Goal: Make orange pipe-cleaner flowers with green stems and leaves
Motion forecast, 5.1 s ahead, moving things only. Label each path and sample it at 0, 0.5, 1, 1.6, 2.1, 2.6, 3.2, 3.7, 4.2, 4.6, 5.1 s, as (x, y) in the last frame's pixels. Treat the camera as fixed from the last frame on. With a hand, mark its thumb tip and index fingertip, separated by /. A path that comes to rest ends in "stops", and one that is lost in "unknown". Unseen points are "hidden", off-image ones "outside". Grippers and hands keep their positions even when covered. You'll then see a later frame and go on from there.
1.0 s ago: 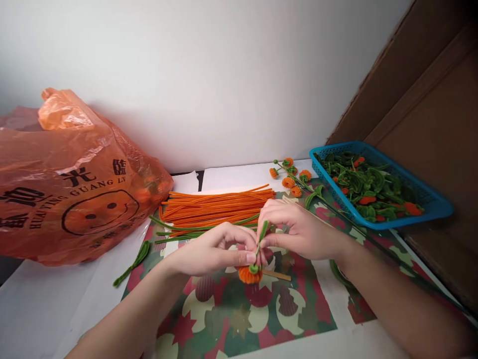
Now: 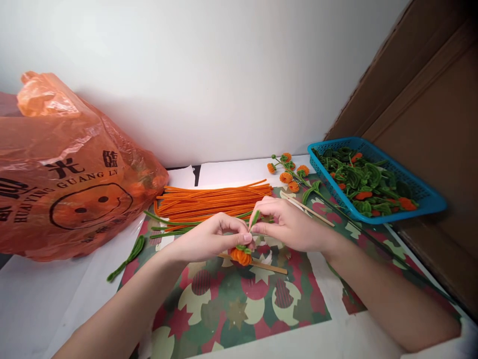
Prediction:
orange pipe-cleaner flower with green stem: (243, 250) (243, 236) (244, 245) (241, 252) (229, 231) (232, 262) (235, 259) (235, 229) (221, 269) (233, 230) (222, 266)
left hand: (257, 237)/(251, 251) (250, 225)/(247, 213) (254, 230)/(247, 224) (254, 236)/(251, 249) (252, 227)/(249, 234) (252, 245)/(247, 260) (256, 242)/(249, 256) (258, 232)/(252, 230) (251, 253)/(242, 265) (252, 226)/(246, 233) (248, 244)/(241, 266)
right hand: (251, 226)/(254, 233) (252, 223)/(252, 227) (255, 225)/(252, 227) (256, 230)/(253, 232) (252, 221)/(250, 225) (255, 234)/(253, 239) (257, 231)/(257, 236) (256, 219)/(256, 226) (249, 244)/(250, 252) (252, 220)/(250, 227) (254, 234)/(250, 238)

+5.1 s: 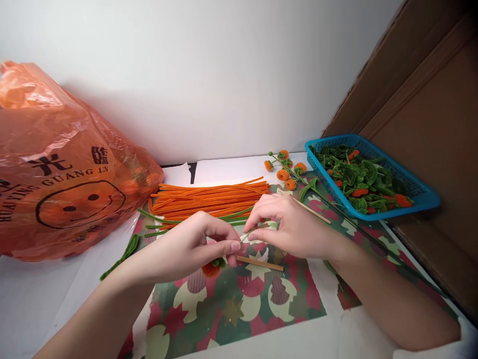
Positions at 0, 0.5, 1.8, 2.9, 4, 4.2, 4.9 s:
orange pipe-cleaner flower with green stem: (217, 264) (224, 252) (231, 252) (206, 206) (224, 188) (219, 190) (216, 189)
left hand: (244, 241)/(236, 264) (245, 228)/(239, 240) (247, 231)/(243, 242) (241, 217)/(245, 208) (241, 207)/(237, 217) (235, 202)/(242, 198) (235, 201)/(227, 214)
right hand: (250, 231)/(246, 236) (247, 221)/(247, 226) (236, 222)/(250, 230) (241, 214)/(251, 227) (236, 222)/(242, 239) (235, 217)/(235, 237) (232, 225)/(236, 238)

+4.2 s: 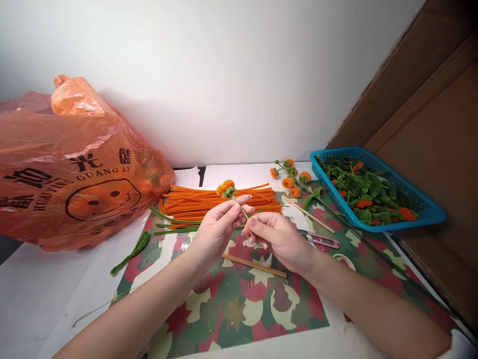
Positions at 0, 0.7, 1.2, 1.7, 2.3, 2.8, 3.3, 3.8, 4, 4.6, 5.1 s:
orange pipe-cleaner flower with green stem: (229, 192) (225, 192) (227, 194) (233, 196) (250, 207) (252, 207) (252, 202) (254, 202) (255, 205) (246, 210) (251, 217)
left hand: (243, 205)/(249, 202) (243, 204)/(235, 216) (243, 206)/(234, 214) (247, 209)/(239, 221) (259, 223)/(246, 231) (263, 230)/(252, 232) (258, 222)/(252, 237) (259, 224)/(253, 238) (261, 226)/(253, 239) (245, 206)/(243, 204) (249, 211)/(246, 209)
right hand: (244, 219)/(242, 238) (239, 227)/(242, 241) (243, 229)/(249, 242) (241, 228)/(245, 245) (249, 216)/(247, 218) (250, 215)/(250, 218) (255, 209)/(253, 213) (255, 210)/(250, 214) (256, 211)/(256, 217) (254, 211)/(249, 228) (258, 210)/(264, 223)

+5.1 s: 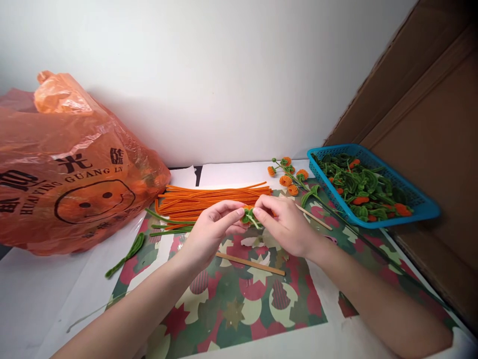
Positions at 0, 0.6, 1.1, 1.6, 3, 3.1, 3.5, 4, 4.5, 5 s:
left hand: (246, 211)/(244, 209) (244, 211)/(239, 207) (246, 213)/(243, 207) (244, 219)/(240, 216) (245, 225)/(242, 235) (245, 226)/(243, 236) (243, 226)/(245, 233) (242, 230)/(243, 240) (241, 229)/(240, 238) (246, 219)/(238, 226)
right hand: (255, 209)/(261, 222) (254, 210)/(262, 225) (254, 213)/(268, 227) (256, 214)/(270, 232) (254, 220)/(260, 229) (255, 221)/(263, 232) (255, 221)/(265, 235) (255, 228)/(267, 240) (254, 228)/(264, 239) (258, 216)/(268, 231)

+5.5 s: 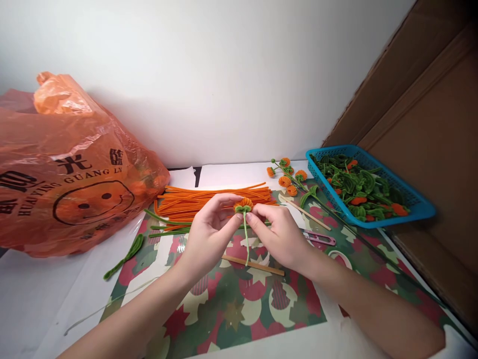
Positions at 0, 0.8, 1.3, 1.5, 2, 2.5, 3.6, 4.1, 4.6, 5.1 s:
orange pipe-cleaner flower with green stem: (243, 208) (247, 216) (247, 213) (245, 212) (245, 208) (246, 215) (243, 215) (242, 233) (240, 241) (239, 239)
left hand: (243, 213)/(239, 203) (245, 222)/(247, 223) (243, 217)/(243, 218) (243, 213)/(240, 215) (242, 211)/(239, 211) (251, 227)/(249, 209) (235, 230)/(237, 233) (254, 262)/(261, 219) (252, 272)/(257, 239) (254, 264)/(255, 242)
right hand: (246, 215)/(258, 231) (252, 221)/(260, 235) (253, 216)/(259, 232) (253, 210)/(259, 226) (252, 214)/(256, 225) (255, 216)/(260, 225) (240, 234)/(239, 239) (239, 235)/(250, 247) (236, 247)/(235, 255) (237, 244)/(236, 257)

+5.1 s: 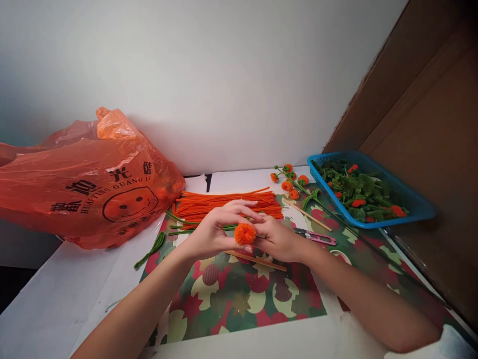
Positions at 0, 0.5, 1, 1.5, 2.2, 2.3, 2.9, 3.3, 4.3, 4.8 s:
orange pipe-cleaner flower with green stem: (245, 234) (245, 236) (245, 235) (246, 232) (244, 244) (243, 244) (221, 221) outside (44, 126) hidden
left hand: (258, 254)/(259, 237) (247, 259)/(261, 231) (249, 256)/(256, 235) (241, 264)/(257, 205) (239, 268)/(259, 242) (241, 271)/(255, 246) (227, 241)/(230, 217) (31, 137)/outside (54, 134)/(56, 122) (161, 174)/(164, 169)
right hand: (243, 238)/(243, 250) (243, 244)/(247, 254) (242, 242)/(243, 252) (243, 238)/(242, 252) (239, 261)/(234, 273) (238, 261)/(235, 274) (241, 235)/(235, 208) (241, 232)/(234, 224) (265, 216)/(254, 211) (307, 201)/(298, 193)

